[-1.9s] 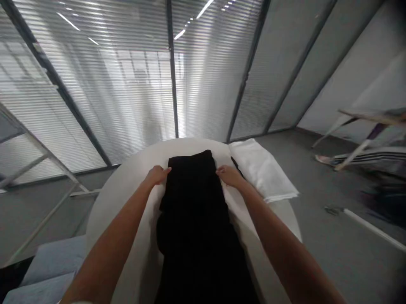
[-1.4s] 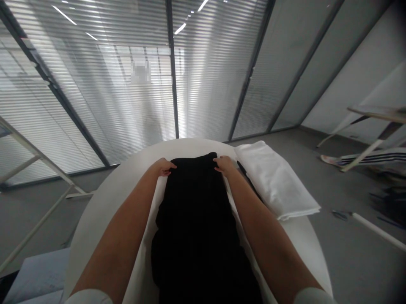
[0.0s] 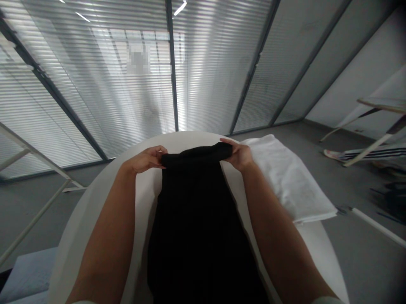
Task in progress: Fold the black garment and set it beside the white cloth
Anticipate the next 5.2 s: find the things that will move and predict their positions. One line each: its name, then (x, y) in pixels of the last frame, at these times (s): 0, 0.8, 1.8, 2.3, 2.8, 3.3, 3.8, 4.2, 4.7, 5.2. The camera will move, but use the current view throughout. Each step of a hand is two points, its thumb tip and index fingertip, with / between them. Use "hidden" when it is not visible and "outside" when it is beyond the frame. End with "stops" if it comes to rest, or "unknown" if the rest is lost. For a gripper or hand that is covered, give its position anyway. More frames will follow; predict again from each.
black garment: (200, 228) (201, 238) (203, 249) (202, 248) (202, 248) (202, 252) (196, 249) (194, 255) (195, 253) (194, 244)
left hand: (162, 165)/(166, 155) (172, 168)/(174, 163) (177, 180)/(169, 167) (167, 173)/(165, 163) unknown
right hand: (230, 149)/(220, 140) (215, 166)/(214, 157) (212, 172)/(219, 164) (219, 171)/(222, 165) (221, 177)/(222, 178) (223, 172)/(223, 171) (228, 155)/(230, 154) (229, 165)/(227, 162) (217, 173)/(218, 169) (217, 165)/(218, 159)

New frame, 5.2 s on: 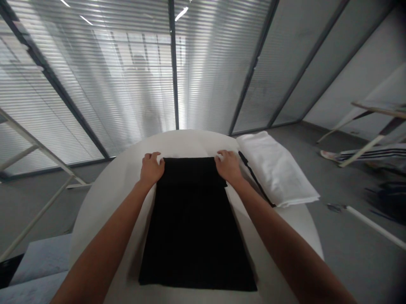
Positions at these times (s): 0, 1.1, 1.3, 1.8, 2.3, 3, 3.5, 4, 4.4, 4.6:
black garment: (194, 226) (196, 227) (196, 227) (195, 225) (189, 186) (190, 203) (191, 210) (192, 209) (193, 215) (195, 228)
left hand: (165, 158)/(164, 153) (172, 163)/(169, 154) (170, 160)/(163, 152) (170, 164)/(169, 162) (163, 157)/(160, 150) (178, 170)/(174, 167) (186, 201)/(185, 181) (183, 196)/(176, 180) (183, 205)/(173, 185) (181, 219)/(174, 195)
right hand: (215, 158)/(216, 153) (215, 161)/(217, 154) (216, 161)/(219, 152) (217, 161)/(218, 152) (225, 154)/(223, 140) (208, 168)/(204, 165) (196, 197)/(196, 181) (201, 197)/(204, 181) (203, 206)/(206, 188) (208, 220)/(212, 198)

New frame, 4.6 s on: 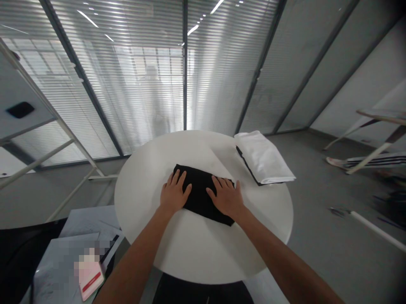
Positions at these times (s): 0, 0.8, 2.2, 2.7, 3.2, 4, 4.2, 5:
black garment: (199, 193) (201, 196) (205, 201) (261, 147) (263, 151) (265, 156) stops
left hand: (190, 185)/(185, 171) (189, 198)/(184, 184) (189, 189)/(187, 174) (182, 186)/(182, 179) (181, 185)/(181, 177) (193, 196)/(190, 182) stops
right hand: (208, 188)/(212, 176) (209, 191)/(217, 184) (208, 179)/(214, 178) (270, 131)/(275, 126) unknown

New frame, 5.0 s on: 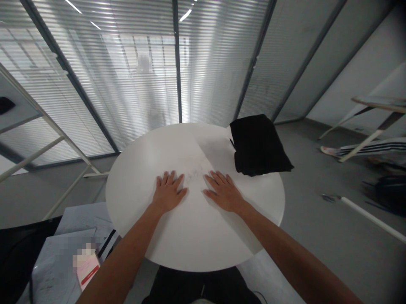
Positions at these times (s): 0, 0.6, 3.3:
right hand: (205, 191)/(206, 176) (206, 191)/(206, 176) (188, 285)/(187, 288)

